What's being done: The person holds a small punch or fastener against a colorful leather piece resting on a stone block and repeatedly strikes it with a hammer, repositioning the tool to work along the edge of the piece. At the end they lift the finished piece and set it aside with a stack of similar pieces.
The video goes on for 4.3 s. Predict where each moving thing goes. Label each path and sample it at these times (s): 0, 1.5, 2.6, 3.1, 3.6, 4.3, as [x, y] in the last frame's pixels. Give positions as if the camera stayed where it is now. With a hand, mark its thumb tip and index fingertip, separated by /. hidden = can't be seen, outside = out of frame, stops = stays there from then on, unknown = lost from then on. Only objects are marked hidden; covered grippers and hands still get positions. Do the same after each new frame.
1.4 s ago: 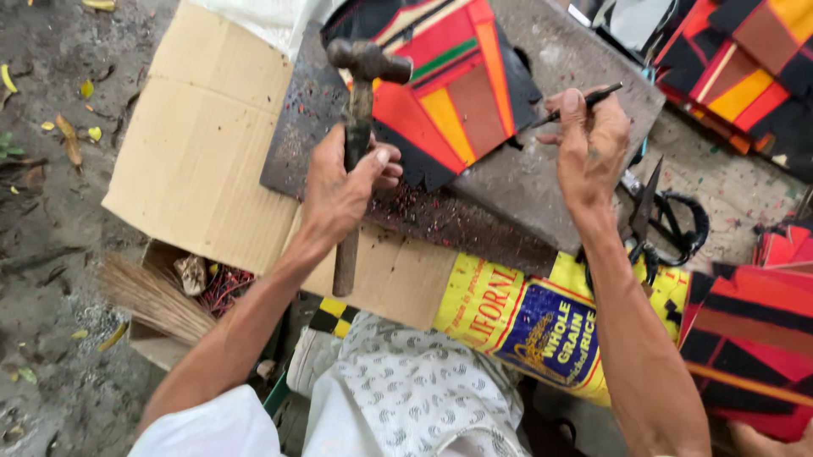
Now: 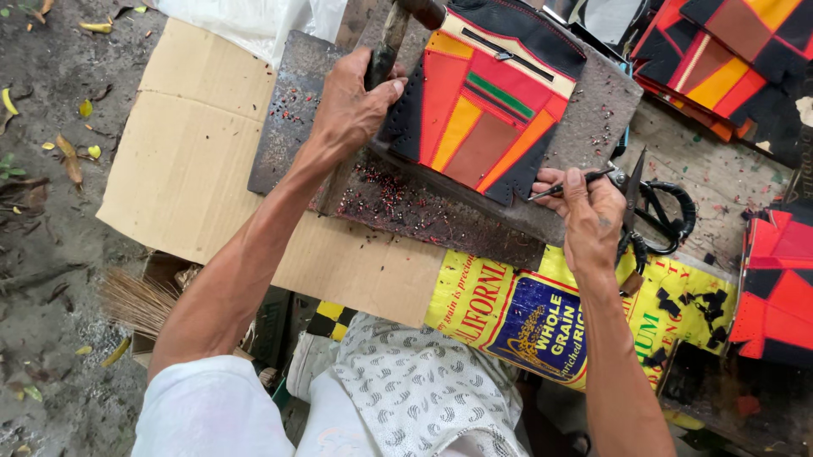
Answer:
wooden-handled ball-peen hammer: [380, 66] [372, 75] [352, 36] [341, 45] stops
small dark metal punch: [572, 184] [540, 191] [565, 171] [538, 192] [549, 193] [548, 195]
left hand: [398, 83]/[396, 72] [386, 94]/[385, 82] [381, 35]/[365, 12] [391, 87]/[383, 69] [392, 94]/[380, 78] [386, 110]/[378, 82]
right hand: [576, 171]/[558, 178] [543, 181]/[524, 188] [572, 160]/[558, 152] [545, 179]/[526, 181] [559, 179]/[541, 182] [557, 184]/[539, 187]

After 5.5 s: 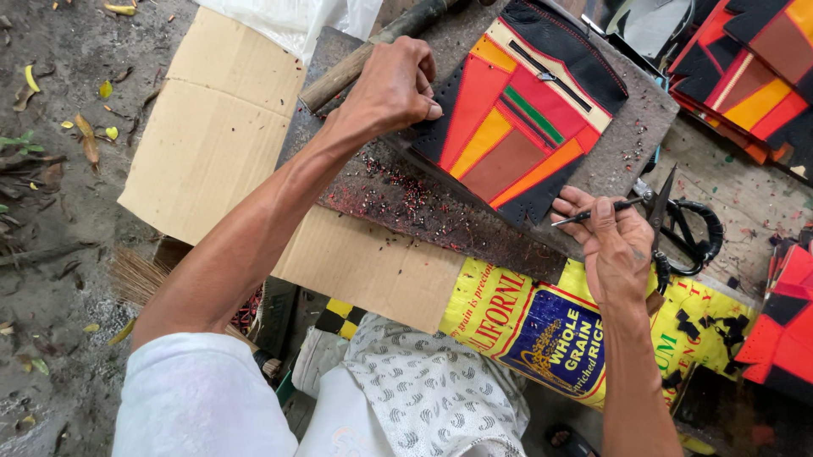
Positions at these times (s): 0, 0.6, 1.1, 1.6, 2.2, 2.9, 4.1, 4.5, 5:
small dark metal punch: [596, 211] [599, 209] [505, 139] [493, 133] [492, 133] [492, 133] [493, 133] [493, 134] [497, 128]
left hand: [435, 111]/[424, 85] [436, 108]/[426, 83] [437, 108]/[429, 84] [415, 132]/[416, 114] [418, 153]/[419, 116] [417, 150]/[418, 116] [427, 92]/[426, 77] [447, 110]/[426, 104] [443, 121]/[424, 107]
right hand: [608, 201]/[586, 202] [612, 196]/[586, 198] [514, 128]/[500, 141] [497, 121]/[485, 134] [495, 122]/[483, 135] [495, 122]/[483, 135] [495, 123]/[485, 135] [497, 123]/[488, 134] [502, 114]/[489, 128]

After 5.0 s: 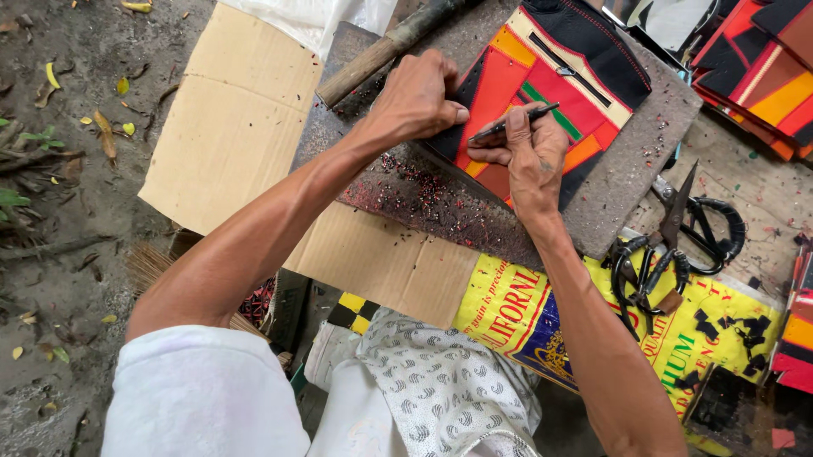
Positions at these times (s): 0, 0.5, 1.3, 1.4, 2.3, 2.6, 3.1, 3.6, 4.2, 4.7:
wooden-handled ball-peen hammer: [401, 38] [401, 38] hidden hidden [387, 66] [415, 77] [419, 58] [389, 111] [396, 137] [401, 106]
small dark metal punch: [513, 122] [500, 120] [477, 118] [477, 117] [474, 116] [472, 114] [466, 115] [470, 113] [489, 116] [480, 119]
right hand: [519, 108]/[505, 121] [491, 112]/[487, 119] [464, 115]/[466, 122] [463, 115]/[467, 122] [455, 116]/[465, 124] [454, 118]/[464, 124] [448, 121]/[462, 122] [454, 118]/[467, 119] [478, 115]/[482, 123] [468, 122]/[476, 129]

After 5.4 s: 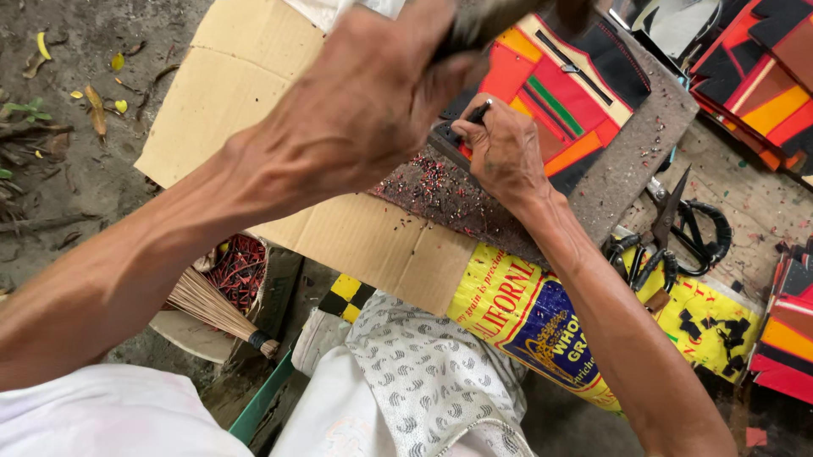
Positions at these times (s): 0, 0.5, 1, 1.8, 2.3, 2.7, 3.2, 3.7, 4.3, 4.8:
wooden-handled ball-peen hammer: [445, 42] [401, 104] [397, 132] [397, 132] [452, 103] [455, 77] [402, 126] [401, 142] [400, 140] [387, 111]
small dark metal punch: [476, 114] [476, 113] [498, 126] [490, 128] [485, 131] [481, 129] [486, 125] [511, 137] [507, 137] [504, 140]
left hand: [457, 72]/[432, 62] [417, 121]/[384, 125] [405, 148]/[378, 145] [405, 145]/[378, 142] [467, 131]/[433, 113] [463, 101]/[445, 92] [416, 142]/[383, 142] [410, 157]/[381, 150] [407, 159]/[379, 151] [405, 127]/[375, 130]
right hand: [458, 117]/[471, 126] [461, 121]/[470, 121] [489, 123]/[489, 133] [473, 125]/[481, 136] [477, 133]/[480, 126] [465, 134]/[479, 133] [475, 130]/[488, 133] [499, 132]/[499, 140] [493, 135]/[495, 141] [491, 135]/[492, 146]

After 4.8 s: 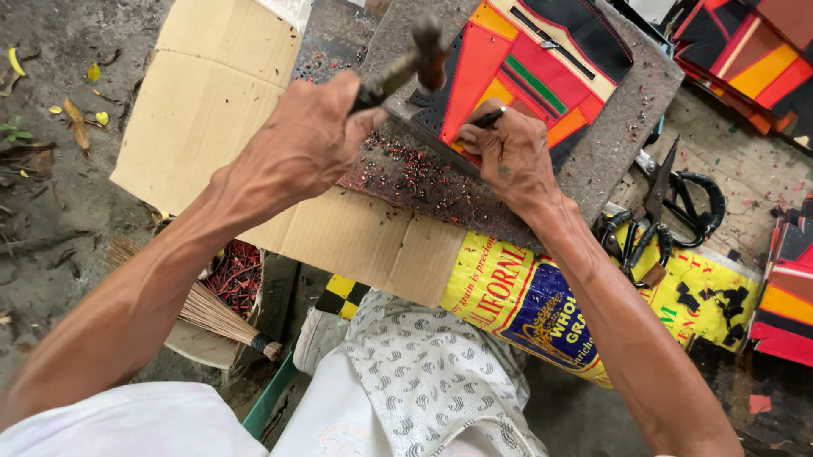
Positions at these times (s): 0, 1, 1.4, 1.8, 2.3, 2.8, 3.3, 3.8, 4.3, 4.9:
wooden-handled ball-peen hammer: [360, 100] [358, 112] [375, 102] [432, 107] [456, 112] [385, 139] [390, 148] [389, 148] [426, 108] [425, 59]
small dark metal punch: [484, 122] [486, 124] [479, 127] [476, 126] [474, 123] [500, 113] [488, 124] [485, 126] [476, 125] [473, 125]
left hand: [380, 115]/[349, 121] [381, 124]/[352, 128] [405, 117]/[365, 121] [446, 137]/[410, 123] [476, 126]/[444, 110] [397, 156]/[366, 154] [397, 169]/[369, 160] [398, 169]/[369, 160] [437, 125]/[400, 117] [473, 90]/[443, 74]
right hand: [471, 118]/[473, 129] [473, 121]/[471, 134] [464, 126]/[470, 135] [459, 130]/[466, 127] [459, 130]/[462, 124] [484, 111]/[489, 120] [477, 121]/[480, 131] [471, 124]/[477, 134] [463, 130]/[473, 131] [457, 133]/[472, 134]

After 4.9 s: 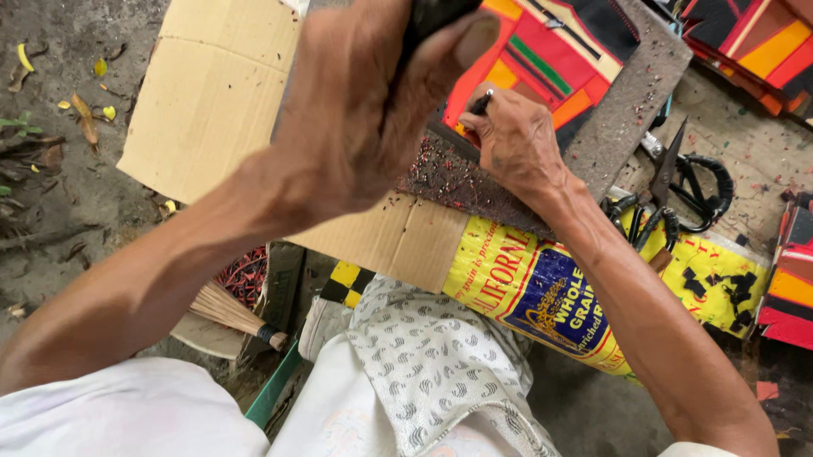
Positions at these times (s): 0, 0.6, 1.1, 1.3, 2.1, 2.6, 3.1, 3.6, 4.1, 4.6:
wooden-handled ball-peen hammer: [429, 23] [401, 127] [403, 131] [402, 132] [442, 107] [467, 59] [385, 92] [355, 60] [383, 59] [385, 57]
small dark metal punch: [479, 105] [516, 99] [509, 116] [507, 116] [492, 117] [491, 116] [513, 104] [593, 115] [580, 105] [501, 100]
colorful patchwork leather piece with zipper: [532, 65] [532, 65] [532, 65] [532, 65] [532, 65] [532, 65] [532, 65] [499, 62] [493, 52] [494, 44]
left hand: [478, 53]/[448, 40] [412, 146]/[380, 141] [413, 151]/[381, 148] [412, 150]/[380, 147] [469, 109]/[431, 97] [472, 89]/[452, 69] [409, 100]/[377, 102] [389, 51]/[377, 38] [394, 74]/[381, 41] [400, 74]/[386, 42]
right hand: [463, 114]/[478, 116] [502, 92]/[507, 104] [494, 114]/[497, 118] [492, 113]/[496, 118] [478, 116]/[487, 123] [473, 119]/[487, 123] [499, 100]/[510, 117] [592, 98]/[582, 113] [582, 83]/[569, 99] [485, 93]/[483, 103]

